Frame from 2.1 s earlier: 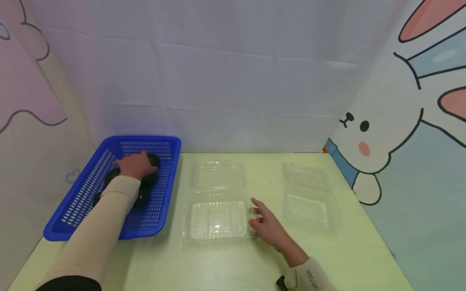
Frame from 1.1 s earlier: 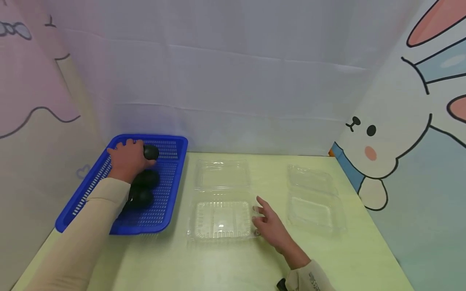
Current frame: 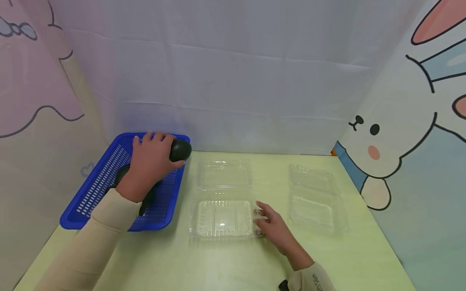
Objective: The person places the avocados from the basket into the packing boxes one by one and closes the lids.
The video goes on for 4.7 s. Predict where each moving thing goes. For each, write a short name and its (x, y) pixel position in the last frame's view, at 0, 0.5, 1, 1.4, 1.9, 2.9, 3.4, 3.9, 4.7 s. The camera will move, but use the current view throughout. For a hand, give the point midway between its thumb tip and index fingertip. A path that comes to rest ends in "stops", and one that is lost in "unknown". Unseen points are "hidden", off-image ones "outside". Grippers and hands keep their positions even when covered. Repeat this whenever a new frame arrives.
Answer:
dark green avocado: (177, 150) (195, 159) (210, 174) (218, 188) (222, 200) (216, 204) (213, 204) (214, 205) (210, 207)
left hand: (176, 151) (193, 160) (209, 175) (217, 188) (221, 200) (215, 204) (212, 204) (212, 204) (216, 203)

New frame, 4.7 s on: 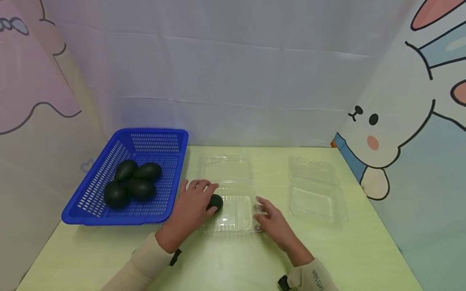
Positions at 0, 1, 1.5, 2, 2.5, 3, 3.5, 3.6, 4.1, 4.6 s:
dark green avocado: (148, 172) (148, 172) (148, 172) (148, 172) (153, 164) (153, 165) (152, 165) (152, 164) (153, 162) (157, 154)
left hand: (215, 197) (181, 164) (167, 156) (157, 152) (154, 161) (153, 165) (153, 165) (153, 165) (154, 162) (158, 155)

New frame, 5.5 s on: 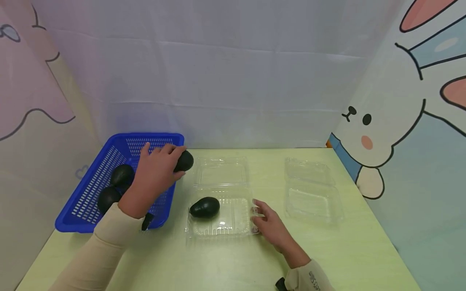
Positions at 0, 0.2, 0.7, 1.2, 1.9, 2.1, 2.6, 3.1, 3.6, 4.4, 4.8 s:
dark green avocado: (181, 161) (187, 164) (206, 175) (223, 187) (235, 206) (235, 208) (233, 211) stops
left hand: (183, 161) (189, 164) (208, 176) (227, 190) (239, 207) (238, 210) (236, 212) (234, 210) (229, 206) (200, 184) (177, 176)

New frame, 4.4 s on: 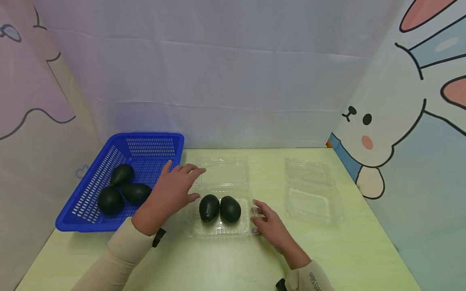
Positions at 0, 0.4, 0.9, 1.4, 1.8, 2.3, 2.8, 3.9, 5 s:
dark green avocado: (136, 193) (136, 193) (136, 193) (136, 193) (136, 193) (136, 193) (142, 195) (142, 186) (188, 187)
left hand: (200, 184) (177, 176) (158, 176) (151, 185) (152, 191) (154, 195) (147, 195) (147, 187) (191, 191)

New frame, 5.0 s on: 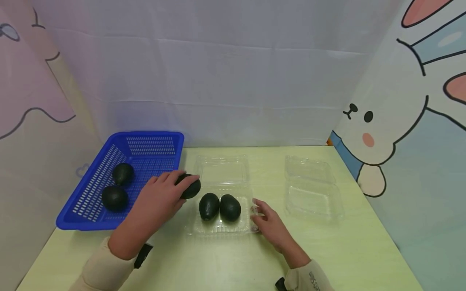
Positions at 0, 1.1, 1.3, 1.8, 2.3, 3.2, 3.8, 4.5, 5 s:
dark green avocado: (186, 186) (223, 216) (222, 218) (221, 219) (219, 218) (215, 219) stops
left hand: (190, 190) (227, 221) (228, 222) (225, 222) (224, 222) (220, 205) (210, 184) (204, 180) (204, 177)
right hand: (251, 208) (250, 208) (250, 208) (250, 207) (250, 207) (253, 197) (254, 177) (250, 176) (248, 174)

